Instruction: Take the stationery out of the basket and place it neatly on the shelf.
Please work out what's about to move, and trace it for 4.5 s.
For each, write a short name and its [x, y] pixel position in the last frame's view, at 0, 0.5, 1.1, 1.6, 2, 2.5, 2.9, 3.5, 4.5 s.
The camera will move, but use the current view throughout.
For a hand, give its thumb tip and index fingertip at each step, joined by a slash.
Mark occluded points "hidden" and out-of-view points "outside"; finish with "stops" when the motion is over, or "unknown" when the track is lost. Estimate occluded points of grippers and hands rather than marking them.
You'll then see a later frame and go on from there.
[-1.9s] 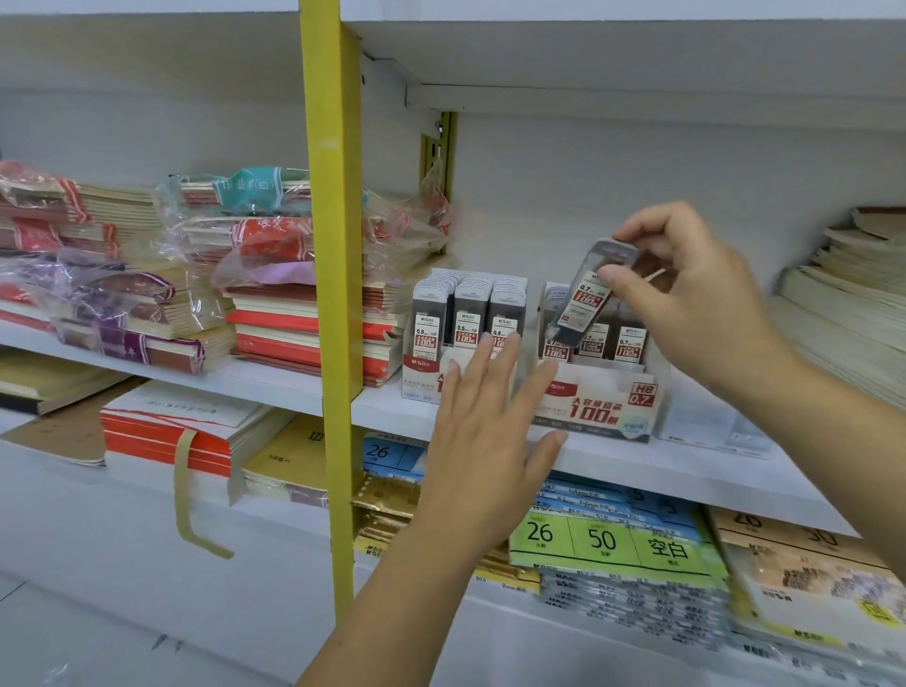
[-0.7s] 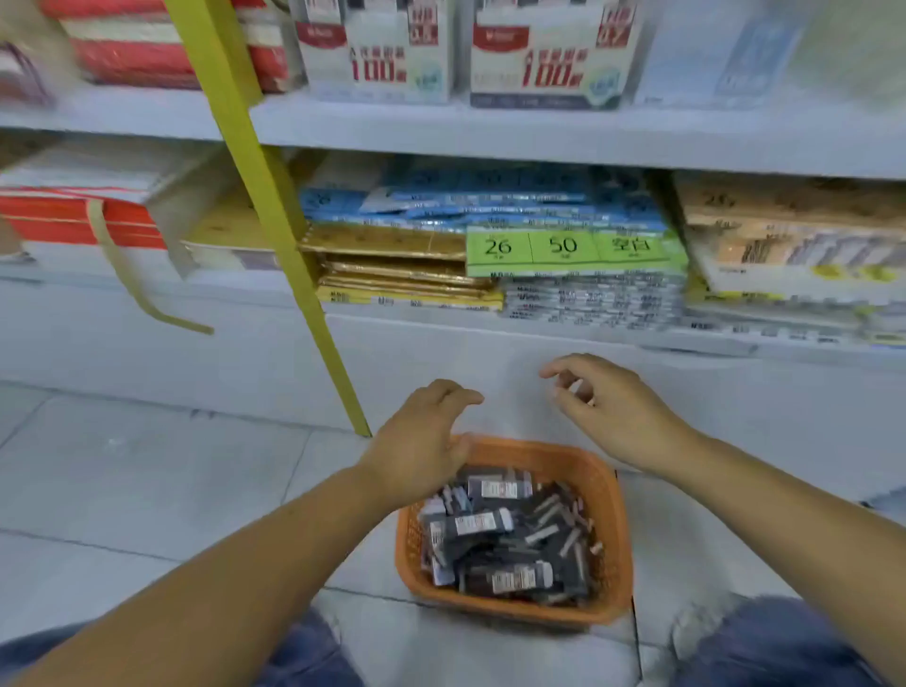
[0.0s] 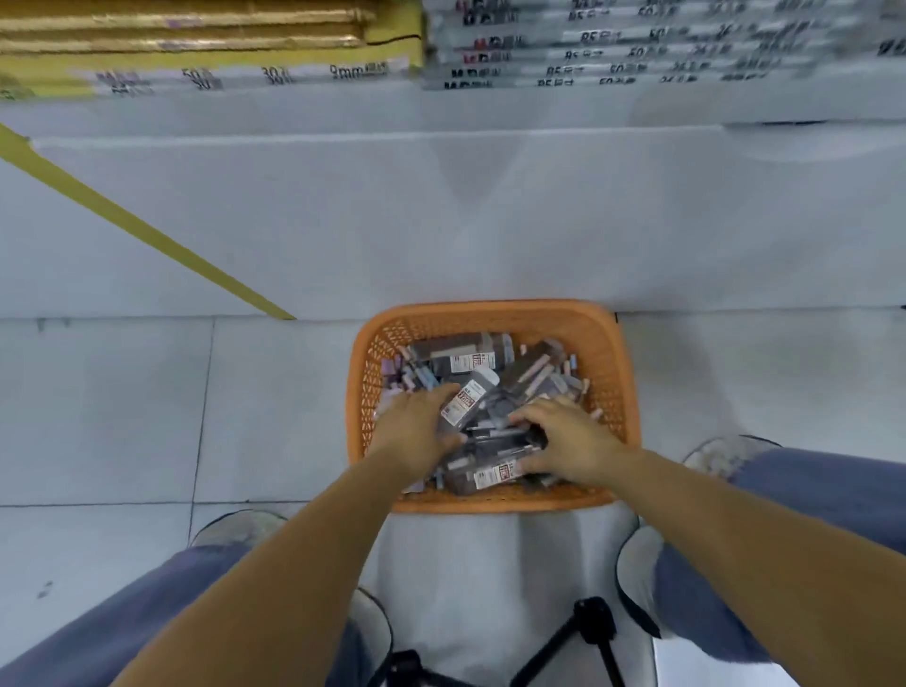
pencil lead case: [466, 401] [471, 396] [483, 332] hidden hidden hidden hidden hidden hidden
left hand: [462, 432]/[454, 382] [461, 428]/[459, 413] [499, 407]/[506, 338] unknown
right hand: [511, 465]/[505, 416] [508, 441]/[507, 430] [537, 350]/[522, 256] unknown

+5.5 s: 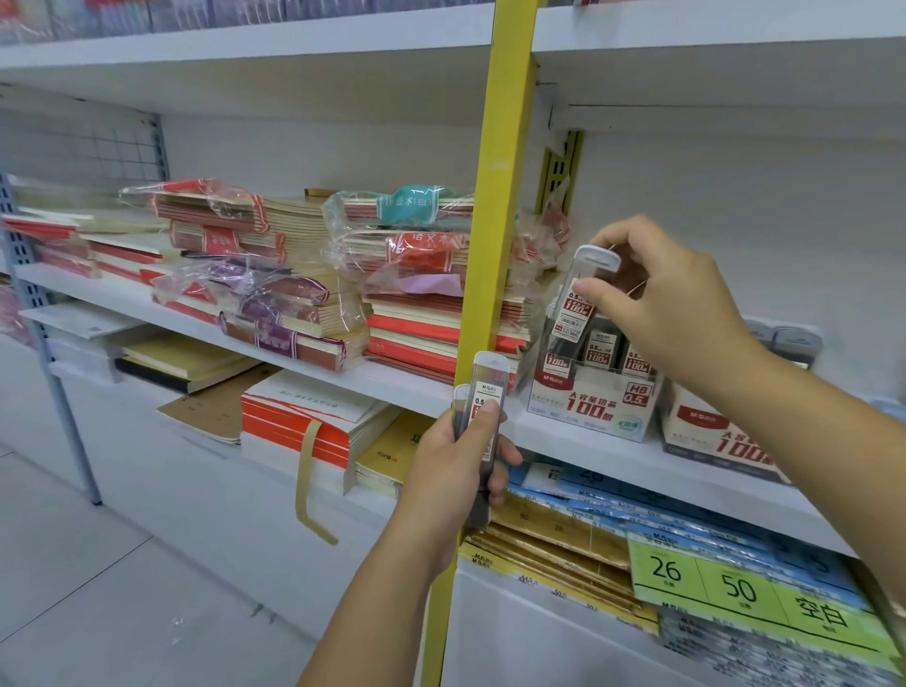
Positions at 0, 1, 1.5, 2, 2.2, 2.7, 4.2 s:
pencil lead case: [579, 306] [559, 348] stops
pencil lead case: [486, 411] [501, 416] [536, 415] [644, 302] [612, 338] [604, 348] hidden
pencil lead case: [464, 439] [480, 444] [507, 443] [525, 445] [531, 434] [548, 425] [603, 347]
left hand: [493, 397]/[506, 409] [509, 403]/[520, 417] [547, 413]/[553, 407] [540, 416]/[549, 405] [540, 407]/[549, 394] [559, 400]/[572, 392] [595, 425]/[568, 351]
right hand: [572, 283]/[582, 255] [556, 334]/[554, 298] [554, 366]/[540, 353] [656, 277]/[661, 254] [613, 309]/[622, 292] [613, 331]/[592, 310] [603, 323]/[601, 300]

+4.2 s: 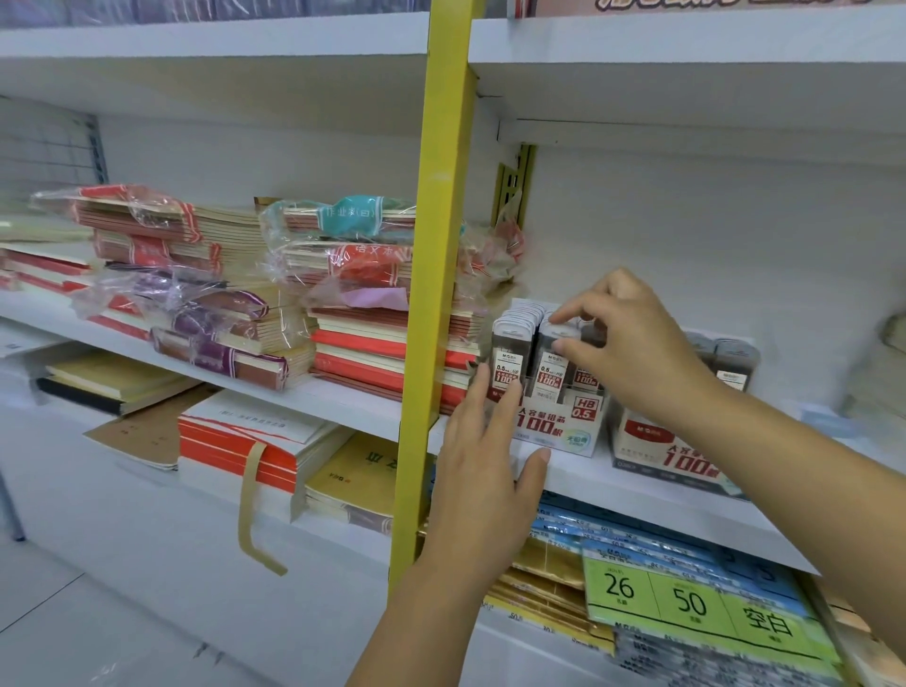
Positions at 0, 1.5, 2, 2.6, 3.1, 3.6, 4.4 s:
pencil lead case: hidden hidden hidden outside outside [731, 658] [759, 333]
pencil lead case: hidden hidden hidden outside outside [665, 622] [615, 456]
pencil lead case: hidden outside outside outside outside [638, 611] [579, 441]
left hand: [544, 442]/[516, 367] outside outside outside outside [687, 644]/[683, 583] [627, 457]/[618, 410]
right hand: [551, 337]/[549, 314] outside outside outside outside [734, 567]/[703, 565] [780, 288]/[766, 262]

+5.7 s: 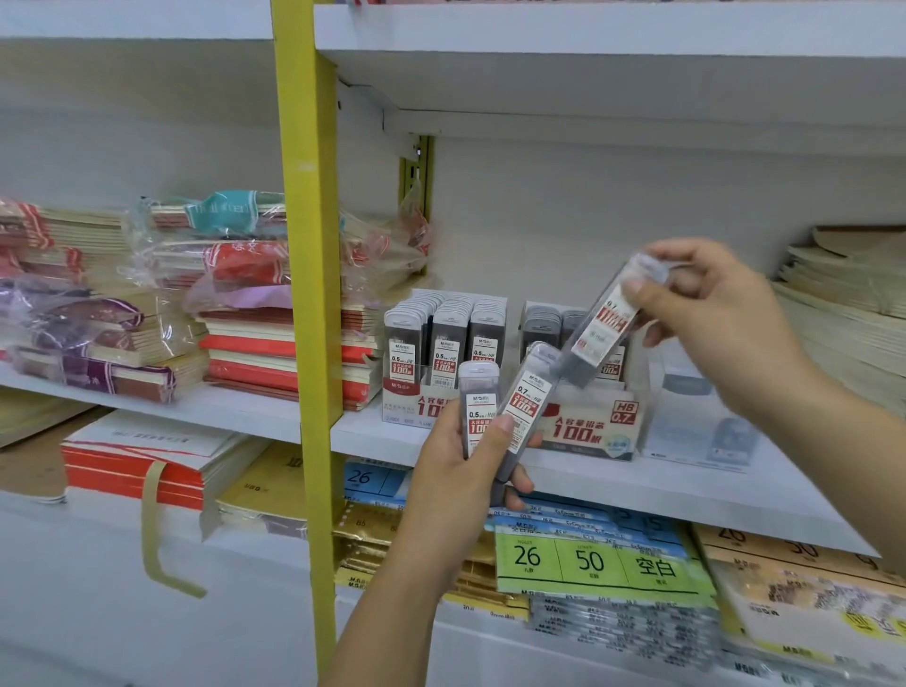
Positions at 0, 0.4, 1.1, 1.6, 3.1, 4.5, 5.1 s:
pencil lead case: [610, 322] [583, 333] [577, 355] [576, 371] hidden hidden hidden
pencil lead case: [525, 404] [512, 402] [519, 401] [610, 302] hidden hidden hidden
pencil lead case: [480, 418] [470, 416] [473, 417] [482, 423] [453, 322] hidden hidden
left hand: [507, 412]/[511, 392] [494, 410]/[498, 389] [498, 410]/[501, 392] [496, 420]/[503, 401] [431, 423]/[401, 357] outside outside
right hand: [627, 278]/[637, 258] [574, 309]/[582, 283] [573, 323]/[575, 290] [615, 266]/[640, 242] [449, 299]/[456, 273] outside outside

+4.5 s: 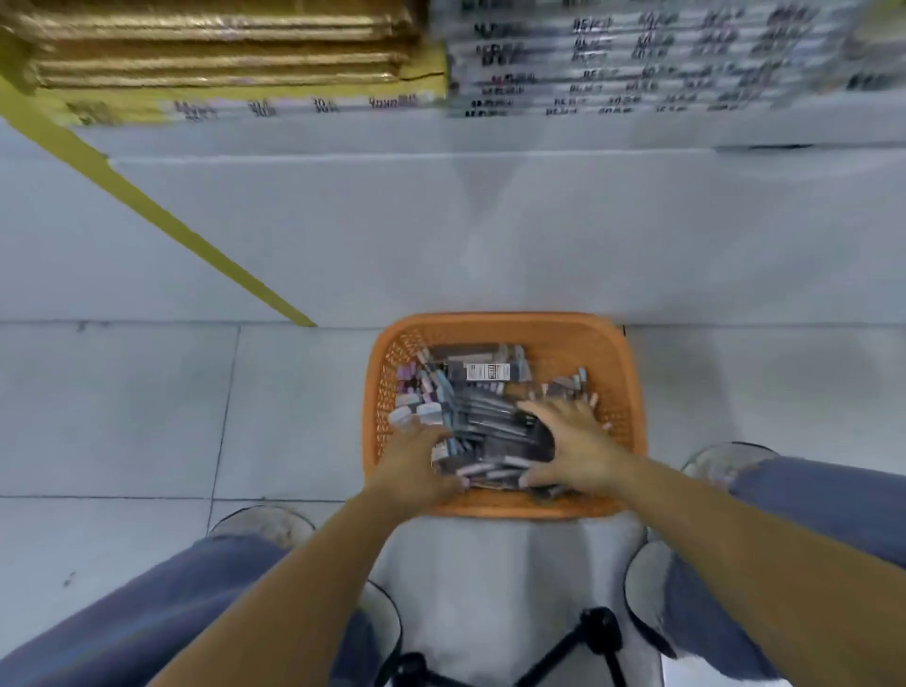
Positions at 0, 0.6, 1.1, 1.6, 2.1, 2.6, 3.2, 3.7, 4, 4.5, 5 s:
pencil lead case: hidden hidden hidden [535, 439] [567, 430] [620, 333] [761, 0] hidden hidden hidden hidden
bunch of pencil lead cases: hidden [468, 443] [440, 415] [427, 410] [445, 385] [513, 289] hidden hidden hidden hidden hidden
left hand: [468, 482]/[447, 433] [449, 442]/[446, 448] [429, 431]/[429, 438] [418, 427]/[422, 415] [439, 395]/[448, 390] [576, 327]/[530, 255] unknown
right hand: [517, 482]/[519, 404] [505, 420]/[508, 385] [508, 435]/[510, 397] [514, 432]/[514, 383] [546, 427]/[541, 390] [596, 339]/[574, 244] unknown

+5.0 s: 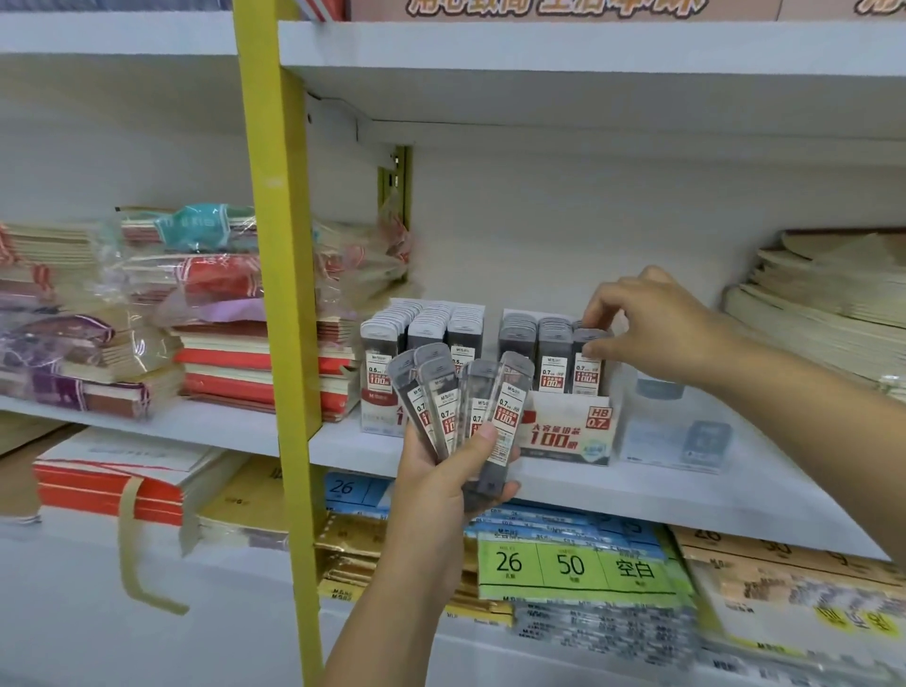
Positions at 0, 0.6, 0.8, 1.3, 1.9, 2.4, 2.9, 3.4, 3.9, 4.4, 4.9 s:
pencil lead case: [505, 411] [586, 333] [605, 311] [589, 364] [596, 378] hidden hidden hidden hidden hidden hidden
pencil lead case: [477, 411] [492, 424] [491, 425] [507, 431] [586, 353] [596, 365] [599, 374] stops
pencil lead case: hidden hidden hidden [486, 412] [503, 437] [515, 437] [523, 448] [591, 319] [555, 365] stops
pencil lead case: [444, 402] [455, 405] [452, 405] [465, 409] [470, 412] [477, 413] [484, 418] [470, 424] [478, 425] [500, 436] [615, 332]
bunch of pencil lead cases: [418, 408] [426, 406] [425, 406] [435, 409] [442, 411] [446, 412] [454, 414] [441, 415] [448, 416] [467, 427] [476, 426]
left hand: [497, 434]/[465, 394] [507, 432]/[487, 406] [505, 434]/[483, 405] [515, 441]/[490, 412] [508, 434]/[500, 411] [512, 433]/[507, 413] [526, 440]/[521, 417] [482, 423]/[491, 410] [494, 427]/[499, 418] [522, 441]/[519, 430] [494, 431]/[508, 421]
right hand: [581, 345]/[583, 326] [608, 296]/[619, 267] [612, 286]/[615, 260] [592, 324]/[588, 311] [607, 311]/[615, 285] [588, 328]/[588, 320] [521, 405]/[510, 388] [594, 296]/[593, 275] [551, 341]/[554, 320] [511, 399]/[511, 374] [626, 300]/[625, 280]

